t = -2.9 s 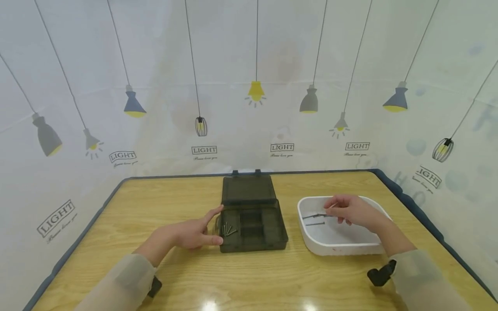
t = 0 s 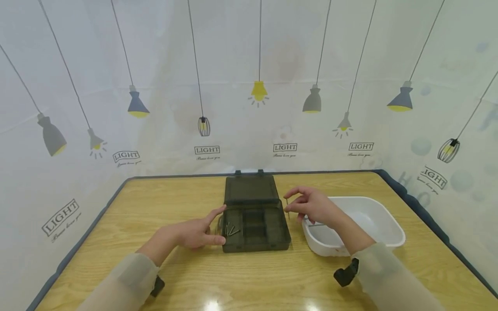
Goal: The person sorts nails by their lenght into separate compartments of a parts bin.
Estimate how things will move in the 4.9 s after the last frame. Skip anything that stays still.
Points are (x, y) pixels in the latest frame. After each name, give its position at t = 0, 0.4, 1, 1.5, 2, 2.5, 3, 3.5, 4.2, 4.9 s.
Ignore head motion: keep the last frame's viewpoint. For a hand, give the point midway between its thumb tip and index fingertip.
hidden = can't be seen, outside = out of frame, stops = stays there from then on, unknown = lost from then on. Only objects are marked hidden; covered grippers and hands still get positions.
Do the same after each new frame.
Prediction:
long dark nail: (289, 208) (283, 218) (280, 221) (269, 231) stops
right hand: (285, 200) (281, 205) (277, 207) (275, 210) (301, 203) (321, 221) (320, 224) (320, 224) (323, 227) (324, 218)

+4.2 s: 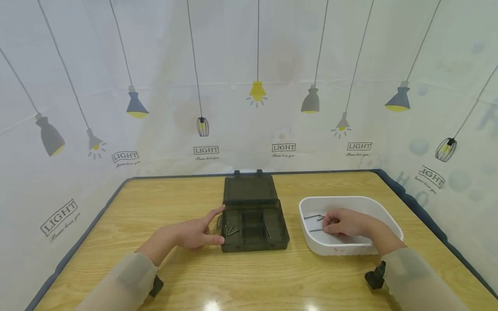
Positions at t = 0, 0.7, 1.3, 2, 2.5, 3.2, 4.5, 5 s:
long dark nail: (317, 231) (324, 219) (313, 201) (289, 203) (278, 214) (266, 228) stops
right hand: (321, 227) (322, 218) (308, 203) (285, 197) (275, 206) (280, 205) (329, 217) (329, 218)

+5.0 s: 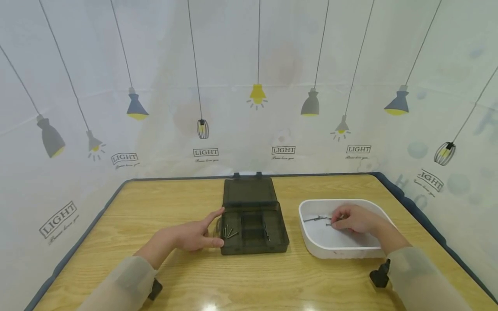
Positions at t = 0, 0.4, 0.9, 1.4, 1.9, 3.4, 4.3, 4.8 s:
long dark nail: (331, 225) (330, 225) (321, 218) (313, 209) (294, 208) (278, 231) stops
right hand: (329, 221) (329, 222) (319, 216) (306, 205) (289, 200) (274, 208) (319, 205) (327, 216)

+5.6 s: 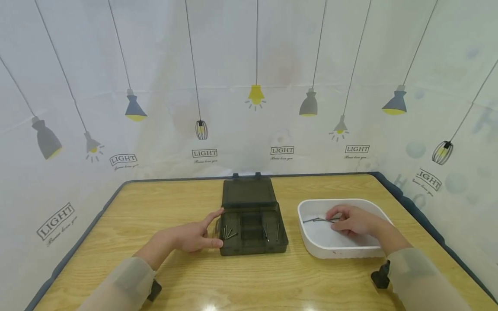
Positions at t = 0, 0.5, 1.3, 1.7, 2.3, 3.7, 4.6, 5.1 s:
long dark nail: (328, 220) (327, 224) (326, 226) (325, 220) (317, 207) (277, 222) (269, 231) (269, 231)
right hand: (325, 220) (327, 223) (327, 224) (328, 220) (314, 208) (275, 207) (294, 201) (315, 214)

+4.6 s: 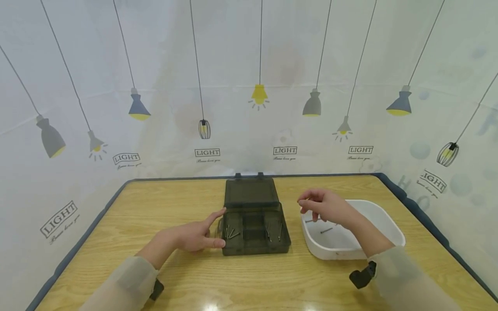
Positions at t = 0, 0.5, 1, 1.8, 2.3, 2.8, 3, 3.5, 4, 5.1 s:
long dark nail: (327, 231) (327, 231) (327, 231) (325, 231) (326, 229) (321, 217) (320, 215) (311, 210) (294, 208) (280, 221)
right hand: (297, 201) (317, 215) (322, 227) (322, 228) (323, 226) (319, 215) (314, 210) (304, 203) (291, 202) (280, 208)

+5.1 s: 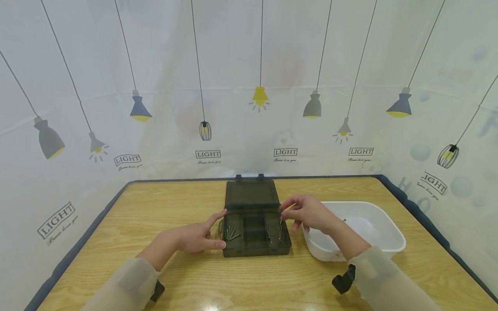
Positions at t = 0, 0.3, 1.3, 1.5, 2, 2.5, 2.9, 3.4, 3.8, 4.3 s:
long dark nail: (281, 223) (272, 231) stops
long dark nail: (343, 221) (343, 221) (343, 221) (343, 221) (343, 221) (335, 230) (335, 229) (333, 229) (334, 230) (334, 223)
right hand: (281, 209) (284, 207) (335, 213) (339, 217) (340, 216) (334, 224) stops

